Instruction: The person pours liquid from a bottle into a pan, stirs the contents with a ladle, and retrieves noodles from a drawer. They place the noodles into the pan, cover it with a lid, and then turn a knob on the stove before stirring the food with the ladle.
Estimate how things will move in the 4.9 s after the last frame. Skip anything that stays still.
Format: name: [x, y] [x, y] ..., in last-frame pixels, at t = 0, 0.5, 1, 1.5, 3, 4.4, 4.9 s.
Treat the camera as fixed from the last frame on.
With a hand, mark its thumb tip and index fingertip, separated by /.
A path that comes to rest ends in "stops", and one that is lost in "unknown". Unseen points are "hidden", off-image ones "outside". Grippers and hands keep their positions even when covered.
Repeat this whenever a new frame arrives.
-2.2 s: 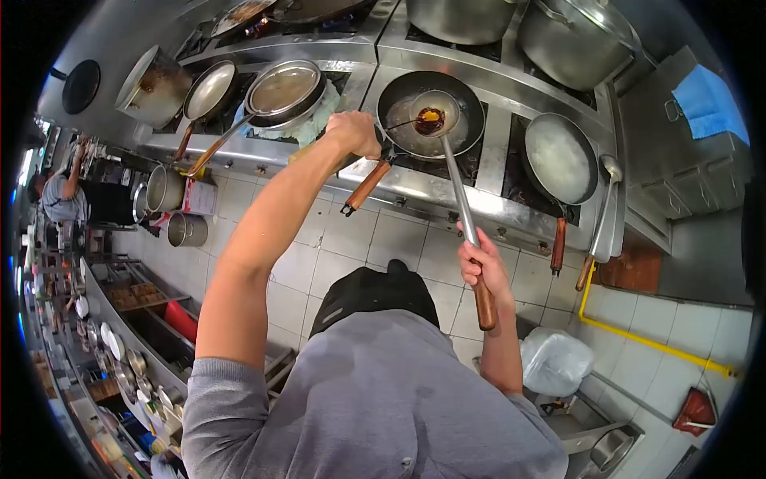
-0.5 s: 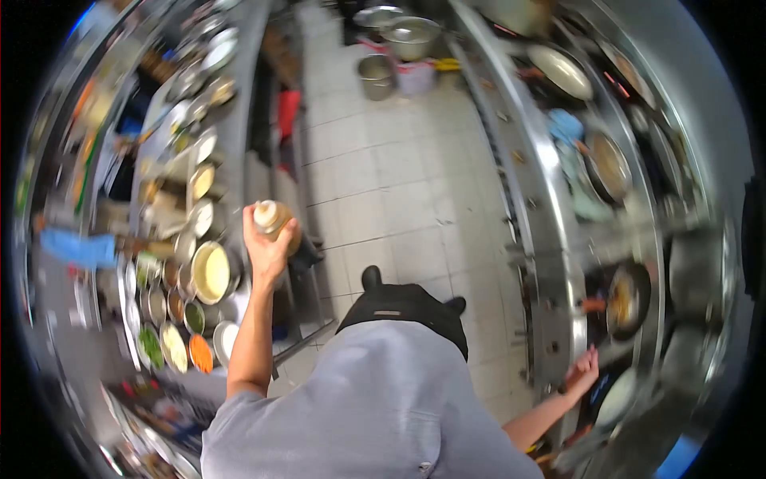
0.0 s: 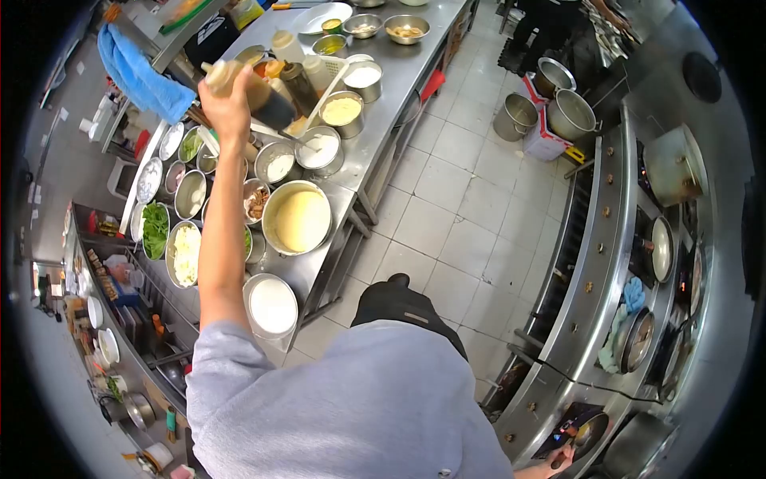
long steel ladle with wooden handle: [572, 445] [571, 442] [565, 461] [557, 461] outside outside [549, 478]
squeeze bottle with cream cap: [254, 96] [278, 116] hidden hidden hidden hidden hidden
dark sauce squeeze bottle: [300, 87] [300, 87] [303, 71] [538, 156] [588, 418] [583, 427] [596, 432]
left hand: [247, 68]/[229, 70] [296, 92]/[275, 82] [309, 51]/[278, 52] [553, 112]/[546, 83] [587, 441]/[598, 423] [582, 450]/[590, 433] [599, 450]/[614, 432]
right hand: [568, 444]/[564, 444] [571, 451]/[566, 454] [556, 458]/[552, 462] [550, 465]/[550, 460] outside outside outside/[540, 476]

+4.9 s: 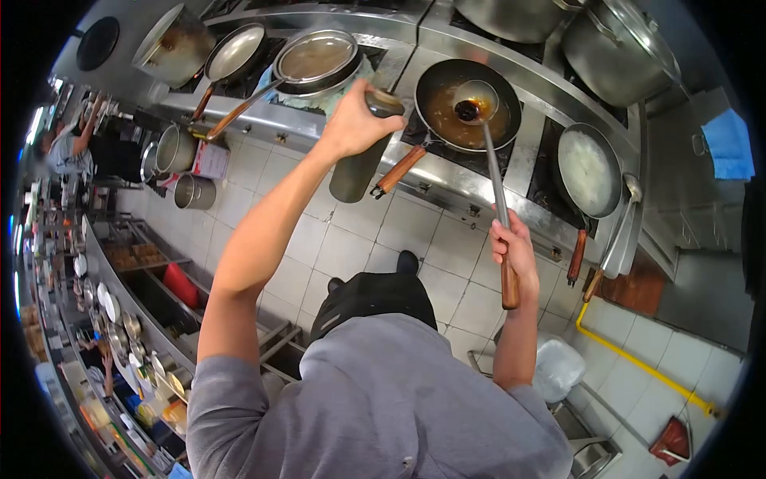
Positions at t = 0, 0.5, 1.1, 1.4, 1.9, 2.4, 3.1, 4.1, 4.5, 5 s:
long steel ladle with wooden handle: [498, 189] [468, 188] [483, 182] [464, 190] [452, 194] [467, 181] [482, 180] [372, 126] [372, 117] [372, 117]
dark sauce squeeze bottle: [364, 146] [243, 298] [234, 344] [231, 346] [217, 357] [213, 363] [222, 338] [196, 396] [154, 412] [163, 405]
left hand: [401, 124]/[374, 97] [245, 282]/[224, 272] [230, 333]/[214, 330] [229, 338]/[213, 332] [216, 349]/[202, 345] [208, 355]/[195, 353] [215, 328]/[199, 327] [190, 391]/[186, 401] [143, 408]/[146, 417] [154, 401]/[156, 413]
right hand: [495, 223]/[492, 207] [477, 207]/[462, 198] [467, 210]/[481, 196] [454, 205]/[454, 199] [442, 221]/[450, 220] [453, 210]/[466, 205] [462, 217]/[471, 211] [358, 144]/[373, 131] [310, 261]/[311, 252] [310, 276]/[312, 273]

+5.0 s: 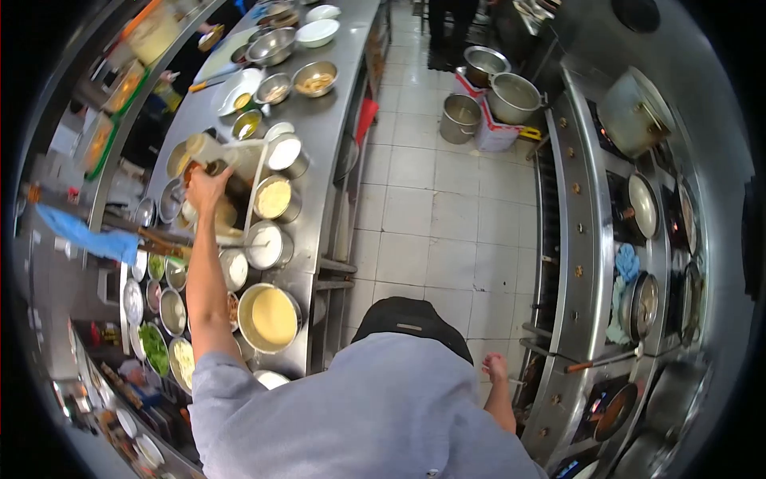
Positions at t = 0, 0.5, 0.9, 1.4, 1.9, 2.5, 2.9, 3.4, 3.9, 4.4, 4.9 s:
left hand: [231, 169]/[205, 169] [265, 120]/[251, 107] [410, 327]/[417, 317] [550, 398]/[536, 393] [588, 431]/[582, 430] [473, 392]/[468, 380] [498, 407]/[497, 402] [435, 437]/[434, 434] [410, 462]/[412, 458] outside [403, 476]/[402, 474]
right hand: [488, 356]/[488, 353] [457, 371]/[453, 373] [465, 411]/[449, 410] [434, 458]/[427, 456] [426, 449]/[423, 445] [429, 443]/[413, 429] [390, 436]/[378, 434] [345, 436]/[347, 432] [321, 427]/[324, 425] [324, 460]/[322, 459] outside

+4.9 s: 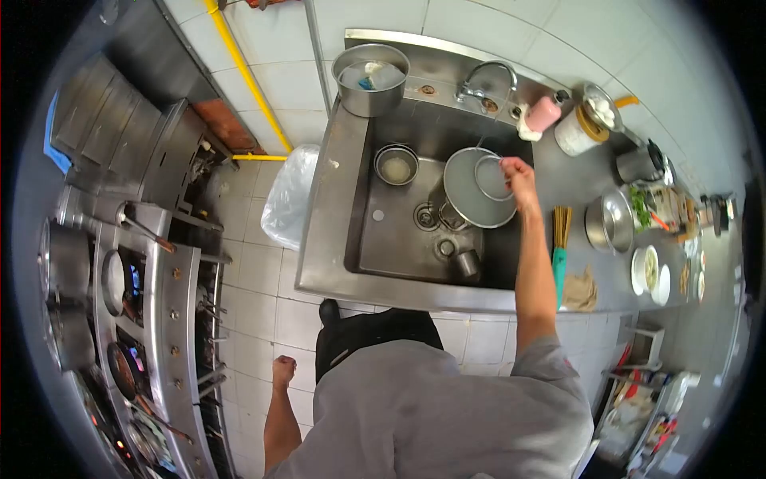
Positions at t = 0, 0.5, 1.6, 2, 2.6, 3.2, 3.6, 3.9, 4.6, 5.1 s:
left hand: [292, 361]/[295, 362] [352, 399]/[353, 399] [318, 412]/[322, 412] [323, 446]/[327, 445] [299, 452]/[309, 449] outside/[268, 477] outside outside outside [319, 464]/[324, 463]
right hand: [504, 163]/[500, 164] [489, 105]/[479, 98] [301, 370]/[295, 357] [269, 372]/[274, 361] [140, 409]/[145, 413] [145, 401]/[153, 412] [245, 427]/[250, 420] [233, 429]/[243, 411] [249, 397]/[251, 393] [263, 408]/[267, 405]

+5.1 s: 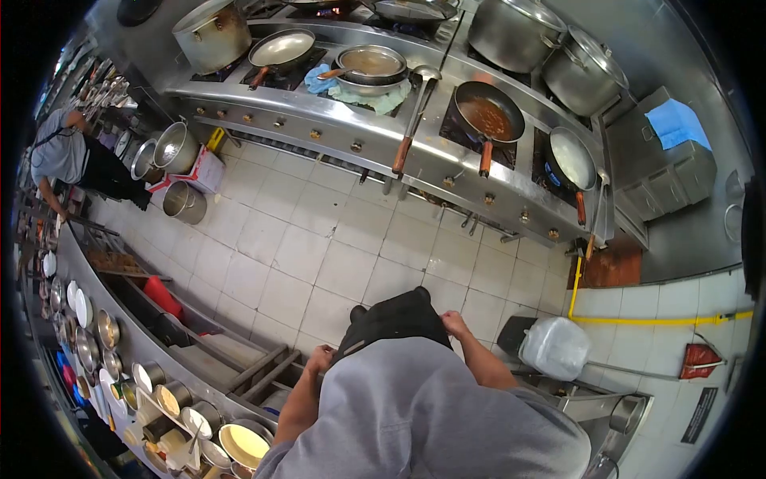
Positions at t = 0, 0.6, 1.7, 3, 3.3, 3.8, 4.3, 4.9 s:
left hand: [335, 349]/[333, 352] [331, 346]/[330, 348] [371, 342]/[368, 344] [373, 340]/[369, 342] [373, 340]/[369, 342] [374, 342]/[370, 344] [368, 341]/[365, 345] [336, 354]/[336, 355]
right hand: [439, 318]/[440, 321] [444, 323]/[443, 324] [486, 309]/[485, 311] [486, 311]/[485, 313] [486, 312]/[485, 313] [488, 312]/[486, 314] [471, 293]/[473, 294] [392, 155]/[403, 157]

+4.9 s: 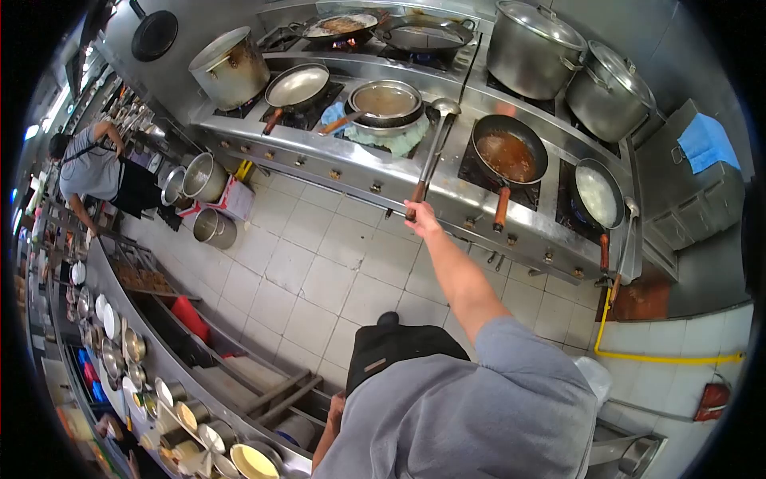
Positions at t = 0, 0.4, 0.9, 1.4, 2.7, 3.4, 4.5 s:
long steel ladle with wooden handle: [431, 158] [445, 143] [589, 400] outside outside outside [610, 254]
left hand: [350, 389]/[351, 390] [312, 350]/[311, 352] [379, 287]/[377, 288] [413, 346]/[410, 346] [438, 379]/[437, 378] [423, 360]/[422, 360] [339, 340]/[339, 342]
right hand: [407, 202]/[420, 202] [417, 194]/[422, 200] [529, 421]/[525, 427] outside outside outside [619, 289]/[612, 276]

